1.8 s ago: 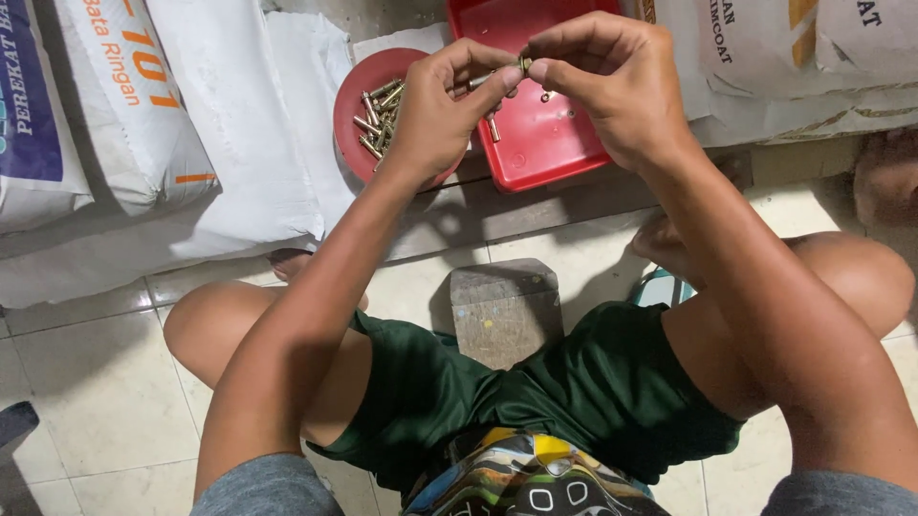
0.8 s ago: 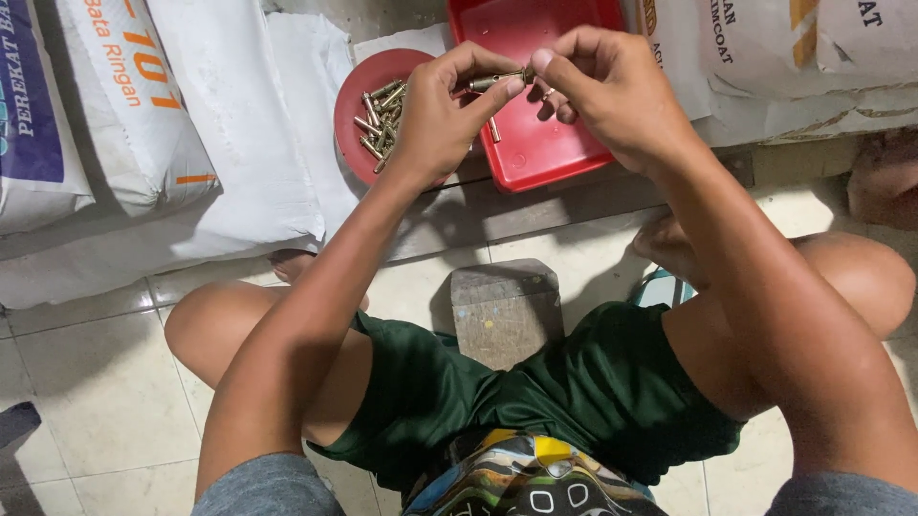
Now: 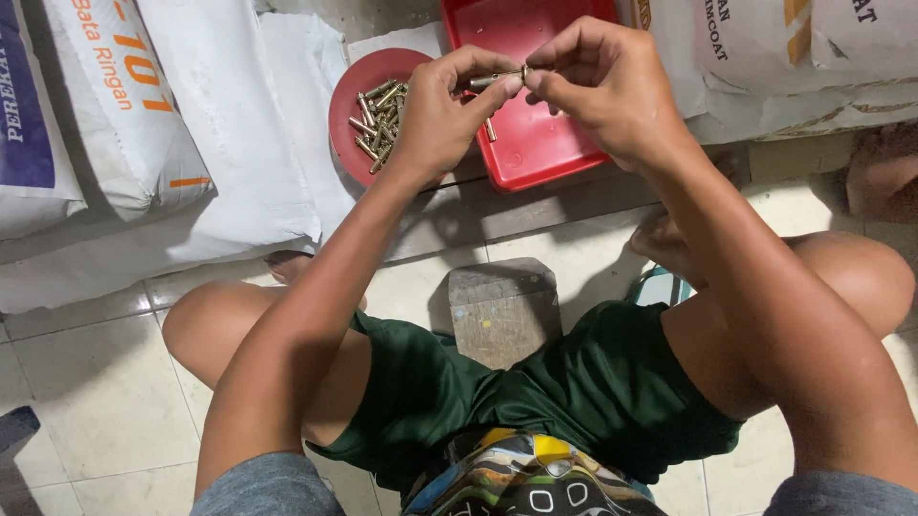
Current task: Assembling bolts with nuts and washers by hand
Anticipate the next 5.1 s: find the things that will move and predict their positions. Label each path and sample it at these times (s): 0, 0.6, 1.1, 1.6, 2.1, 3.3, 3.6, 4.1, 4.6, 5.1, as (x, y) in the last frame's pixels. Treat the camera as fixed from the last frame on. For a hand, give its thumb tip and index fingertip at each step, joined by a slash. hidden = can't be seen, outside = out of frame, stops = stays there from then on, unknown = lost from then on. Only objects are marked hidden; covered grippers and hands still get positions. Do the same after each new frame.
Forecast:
brass anchor bolt: (498, 77) (500, 76) (498, 73) (497, 69) (495, 73) (497, 76) (494, 79) (500, 78) (522, 71) (514, 73)
right hand: (535, 87)/(538, 71) (535, 71)/(536, 74) (536, 83)/(540, 60) (533, 78)/(538, 51) (531, 78)/(534, 65) (528, 87)/(529, 70) (525, 82)/(529, 72) (534, 86)/(539, 73) (548, 82)/(547, 56) (538, 80)/(533, 55)

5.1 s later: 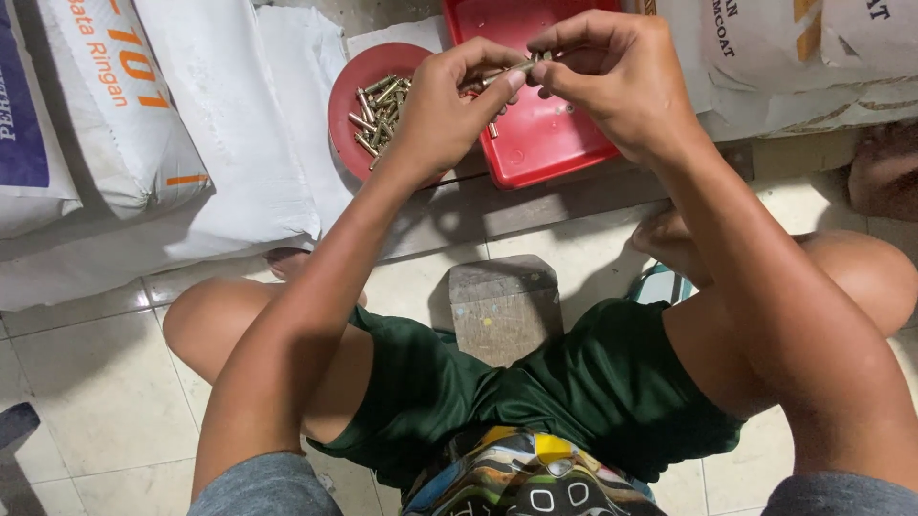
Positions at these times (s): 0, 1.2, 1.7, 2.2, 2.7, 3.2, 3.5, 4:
brass anchor bolt: (516, 67) (522, 62) (522, 57) (516, 72) (519, 75) (537, 73) (561, 102) (450, 106)
left hand: (517, 82)/(525, 67) (519, 73)/(518, 90) (511, 69)/(514, 88) (510, 82)/(515, 101) (499, 83)/(513, 97) (503, 86)/(519, 62) (442, 98)/(446, 79) (412, 130)/(415, 95)
right hand: (541, 74)/(536, 48) (546, 62)/(540, 49) (557, 55)/(554, 41) (534, 80)/(528, 58) (548, 73)/(535, 47) (564, 77)/(557, 69) (585, 99)/(578, 99) (479, 117)/(465, 100)

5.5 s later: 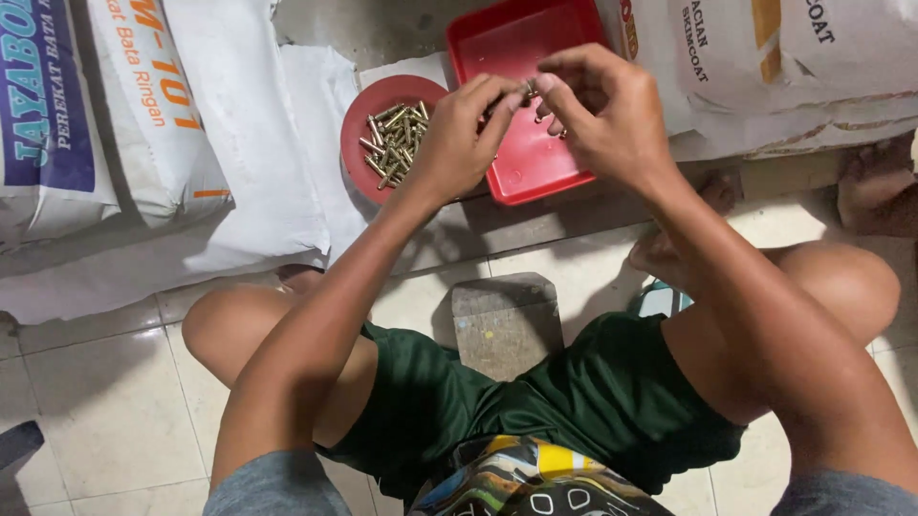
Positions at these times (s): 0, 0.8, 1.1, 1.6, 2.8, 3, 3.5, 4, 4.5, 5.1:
brass anchor bolt: (522, 92) (514, 103) (515, 106) (516, 108) (516, 106) (512, 103) (516, 105) (498, 104) (507, 106) (510, 106)
left hand: (513, 103)/(521, 97) (511, 111)/(512, 127) (513, 117)/(513, 128) (512, 112)/(512, 137) (511, 108)/(515, 135) (506, 106)/(512, 131) (508, 108)/(515, 130) (512, 103)/(518, 106) (515, 114)/(514, 105) (518, 115)/(510, 122)
right hand: (543, 88)/(541, 82) (533, 98)/(529, 106) (532, 110)/(532, 111) (531, 120)/(531, 99) (532, 109)/(527, 100) (536, 100)/(534, 96) (533, 102)/(531, 100) (528, 107)/(526, 85) (532, 100)/(527, 100) (533, 105)/(530, 97)

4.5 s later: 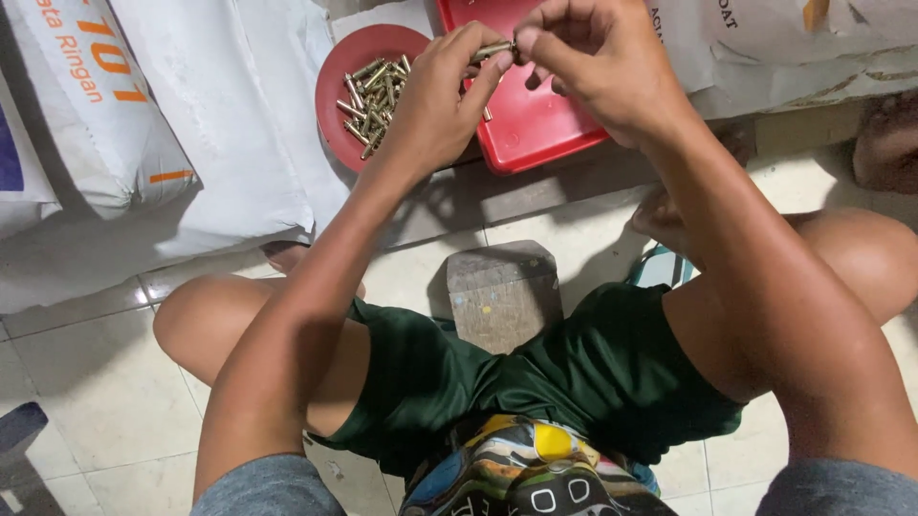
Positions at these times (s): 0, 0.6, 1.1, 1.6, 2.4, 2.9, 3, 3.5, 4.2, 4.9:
brass anchor bolt: (495, 50) (498, 51) (483, 42) (489, 45) (482, 41) (485, 50) (523, 42) (526, 31) (512, 55) (512, 52)
left hand: (504, 61)/(503, 49) (509, 62)/(500, 70) (492, 47)/(505, 55) (508, 55)/(501, 35) (498, 43)/(503, 35) (492, 49)/(499, 48) (491, 53)/(498, 53) (484, 40)/(490, 41) (490, 44)/(499, 51) (497, 54)/(507, 44)
right hand: (525, 41)/(519, 42) (526, 49)/(523, 38) (517, 46)/(511, 7) (526, 46)/(525, 13) (526, 55)/(515, 10) (532, 53)/(527, 42) (536, 48)/(533, 41) (540, 35)/(529, 22) (526, 67)/(515, 44) (523, 60)/(517, 50)

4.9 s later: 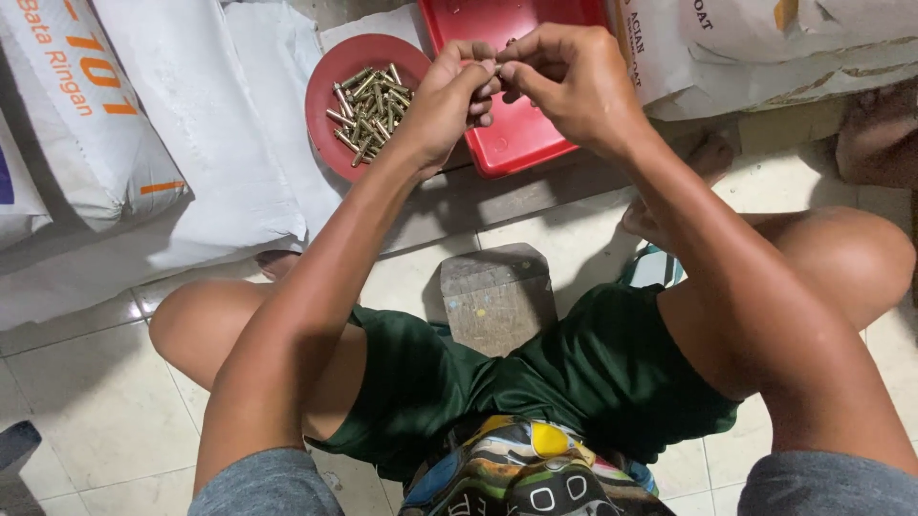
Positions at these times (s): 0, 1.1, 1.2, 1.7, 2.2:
brass anchor bolt: (501, 66) (498, 29) stops
left hand: (486, 67)/(495, 58) (398, 90)/(396, 74) (390, 114)/(386, 99) (398, 154)/(396, 122) (398, 160)/(391, 138)
right hand: (511, 72)/(505, 64) (526, 20)/(534, 15) (473, 59)/(465, 44) (424, 138)/(416, 127) (420, 144)/(412, 135)

